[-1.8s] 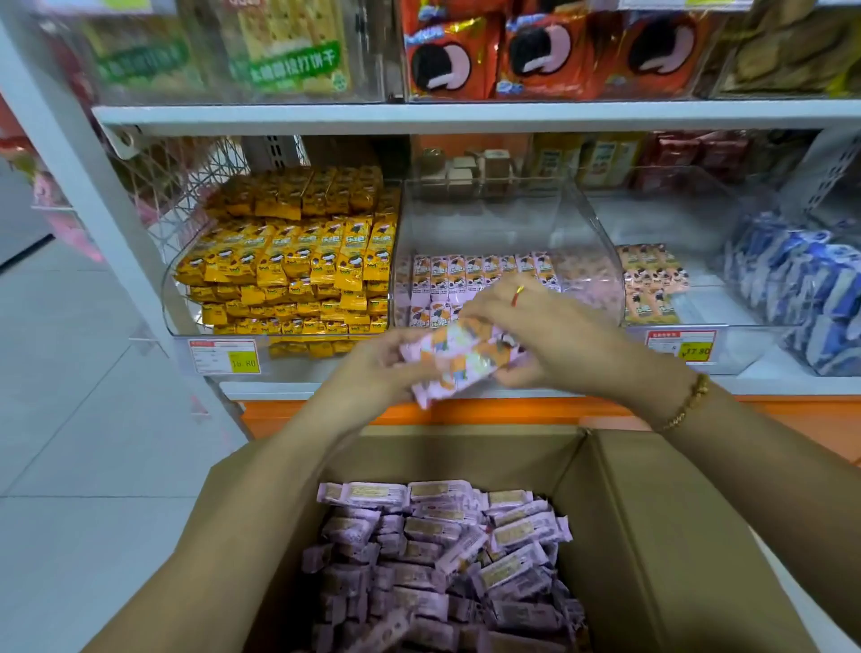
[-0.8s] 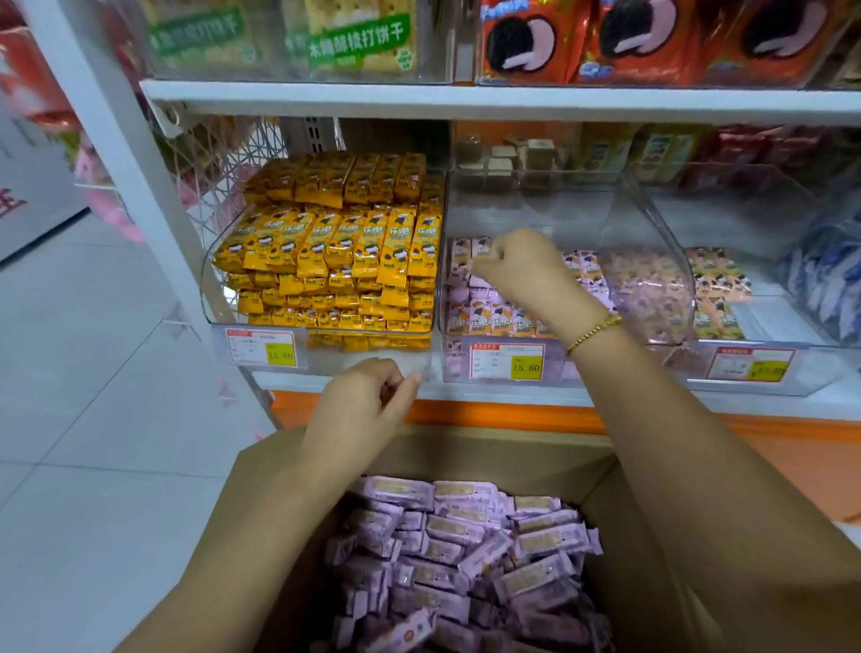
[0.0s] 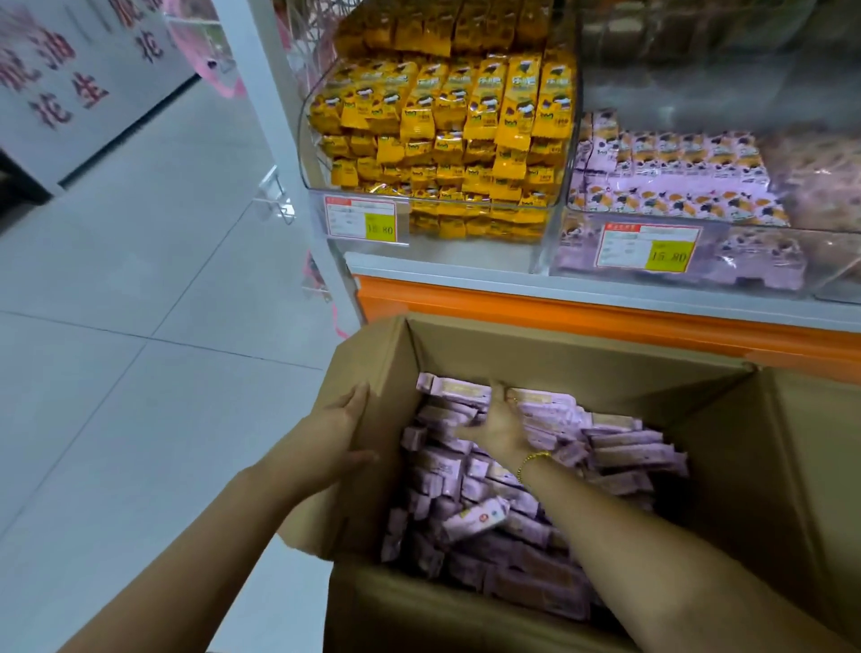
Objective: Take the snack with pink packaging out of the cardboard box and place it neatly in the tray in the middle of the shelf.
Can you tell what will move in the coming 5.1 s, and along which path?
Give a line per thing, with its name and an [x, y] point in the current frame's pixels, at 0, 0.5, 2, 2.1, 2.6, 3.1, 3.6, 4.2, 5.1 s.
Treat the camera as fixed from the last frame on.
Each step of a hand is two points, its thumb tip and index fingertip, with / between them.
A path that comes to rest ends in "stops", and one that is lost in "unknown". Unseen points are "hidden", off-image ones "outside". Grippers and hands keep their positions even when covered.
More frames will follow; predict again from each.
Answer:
pair of pink snack packs: hidden [475, 401] [611, 301] [638, 290] [663, 223] [654, 132] stops
pair of pink snack packs: hidden hidden [542, 406] [542, 406] [542, 406] [542, 406] [542, 406] [536, 403] [535, 376]
left hand: [380, 451]/[367, 369] [378, 446]/[367, 366] [636, 319]/[628, 314] [644, 343]/[654, 308] [654, 262]/[662, 233] [553, 225]/[567, 204] [536, 235]/[505, 272] [390, 398]/[388, 348] [490, 404]/[474, 419]
right hand: [449, 433]/[490, 380] [438, 433]/[464, 396] [663, 324]/[661, 287] [680, 317]/[680, 278] [650, 289]/[696, 214] [630, 145]/[675, 153] [623, 155]/[656, 171] [554, 400]/[563, 412] [527, 400]/[553, 367]

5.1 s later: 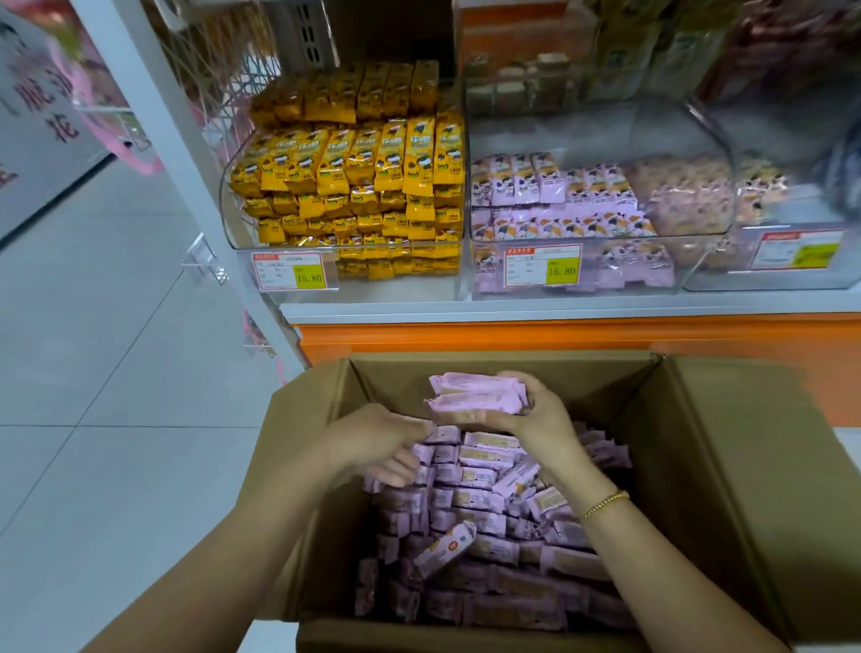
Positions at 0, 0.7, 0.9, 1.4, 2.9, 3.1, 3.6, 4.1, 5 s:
pair of pink snack packs: [478, 393] [530, 305] [549, 297] [543, 219] [581, 170] stops
pair of pink snack packs: hidden hidden hidden hidden [493, 447] [493, 447] [487, 449] [474, 377] [522, 329]
left hand: [436, 425]/[426, 443] [511, 311]/[526, 300] [518, 292]/[536, 287] [513, 216]/[532, 215] [374, 427]/[366, 434] [344, 432]/[335, 409] [339, 421]/[329, 401] [423, 377]/[445, 431] [535, 330]/[523, 314]
right hand: [473, 417]/[493, 383] [571, 364]/[586, 300] [607, 348]/[618, 291] [554, 280]/[597, 215] [513, 437]/[519, 419] [508, 468]/[515, 435] [495, 473]/[507, 440] [479, 415]/[482, 362] [567, 342]/[556, 314]

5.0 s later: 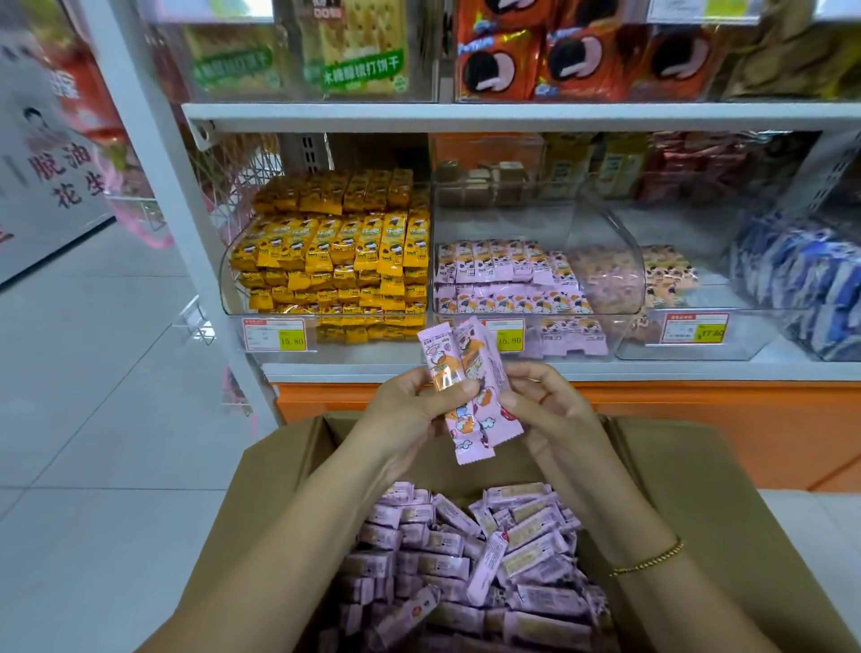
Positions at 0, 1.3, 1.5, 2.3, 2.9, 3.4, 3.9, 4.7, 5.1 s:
pair of pink snack packs: [468, 388] [533, 290] [571, 238] [558, 250] [555, 249] [560, 258] stops
pair of pink snack packs: hidden hidden hidden hidden hidden [534, 524] [529, 543] [466, 483] [481, 480]
left hand: [479, 389]/[473, 376] [469, 283]/[452, 247] [458, 316]/[458, 279] [460, 337]/[475, 314] [469, 335]/[478, 310] [411, 443]/[407, 445] [300, 531]/[301, 500] [451, 493]/[448, 457] [471, 481]/[477, 449]
right hand: [499, 398]/[498, 376] [555, 330]/[567, 269] [568, 269]/[600, 234] [548, 270]/[565, 261] [567, 260]/[563, 264] [492, 457]/[502, 450] [551, 534]/[525, 515] [489, 483]/[439, 480] [501, 486]/[452, 478]

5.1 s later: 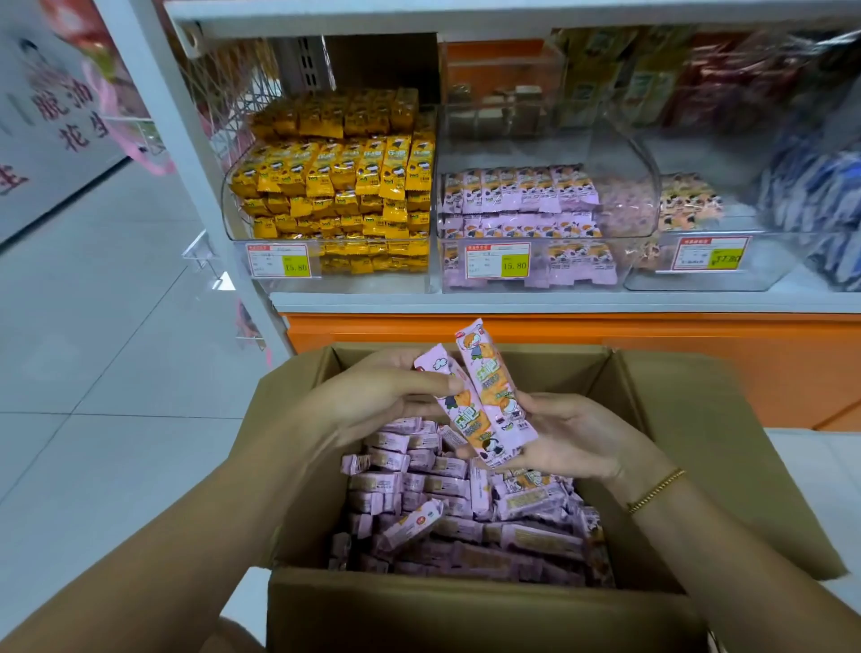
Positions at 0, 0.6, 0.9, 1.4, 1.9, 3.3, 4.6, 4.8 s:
pair of pink snack packs: [478, 394] [504, 369] [491, 343] [490, 199] [459, 223] stops
left hand: [466, 393]/[475, 367] [492, 352]/[500, 339] [489, 326]/[489, 325] [446, 238]/[440, 228] [428, 269]/[435, 228] [306, 444]/[306, 397] [335, 442]/[314, 436] [334, 443]/[316, 431]
right hand: [496, 401]/[452, 397] [534, 387]/[499, 363] [525, 354]/[501, 333] [490, 241]/[519, 191] [454, 228]/[480, 237] [460, 490]/[442, 442] [483, 500]/[462, 453] [465, 497]/[468, 456]

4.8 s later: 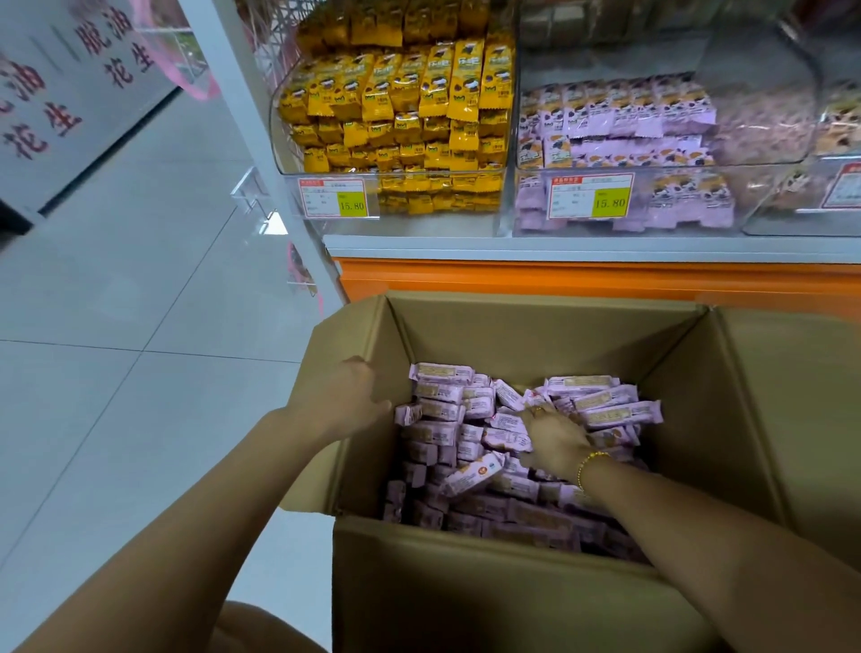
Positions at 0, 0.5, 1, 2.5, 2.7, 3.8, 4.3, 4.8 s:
pair of pink snack packs: [535, 408] [498, 341] [527, 305] [594, 150] stops
left hand: [392, 397]/[373, 383] [474, 351]/[472, 364] [525, 296]/[535, 291] [533, 201]/[528, 164] [492, 221]/[486, 239] [365, 387]/[361, 332] [373, 385]/[364, 357] [444, 370]/[429, 332]
right hand: [521, 454]/[524, 413] [521, 372]/[519, 341] [577, 323]/[570, 278] [599, 143]/[607, 160] [590, 132]/[602, 155] [456, 421]/[449, 381] [479, 411]/[491, 377] [523, 382]/[530, 379]

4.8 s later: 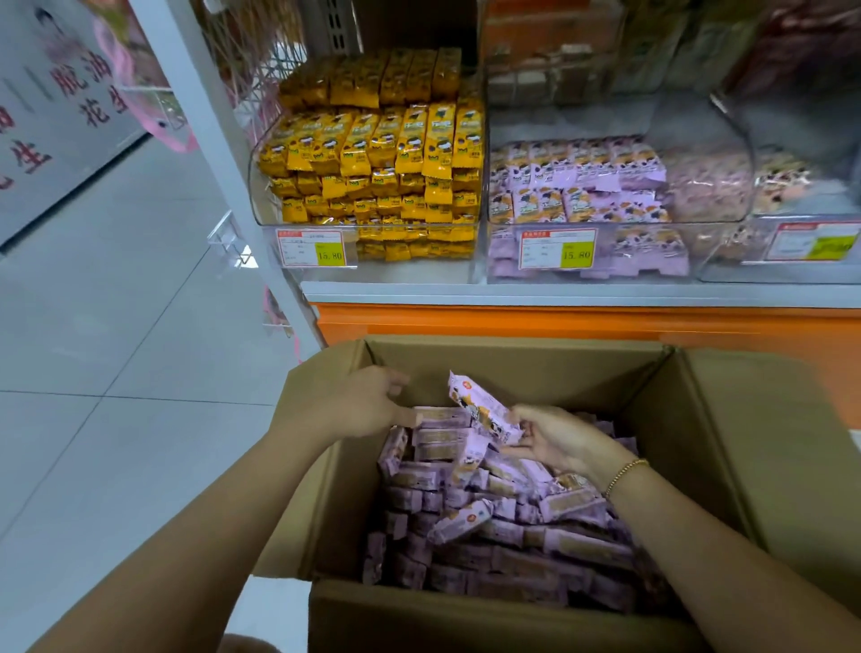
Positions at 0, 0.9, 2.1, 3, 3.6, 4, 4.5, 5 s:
pair of pink snack packs: [484, 411] [483, 451] [494, 368] [538, 317] [592, 220] [629, 202] [611, 202] [611, 202]
left hand: [423, 416]/[407, 376] [368, 416]/[349, 389] [456, 423]/[461, 369] [554, 291]/[548, 304] [538, 242]/[530, 250] [504, 264]/[498, 226] [489, 277]/[485, 294] [363, 414]/[359, 394]
right hand: [502, 423]/[508, 421] [480, 440]/[487, 422] [529, 370]/[494, 370] [573, 338]/[555, 301] [589, 274]/[621, 195] [631, 213]/[657, 178] [626, 193]/[635, 216] [517, 428]/[526, 430]

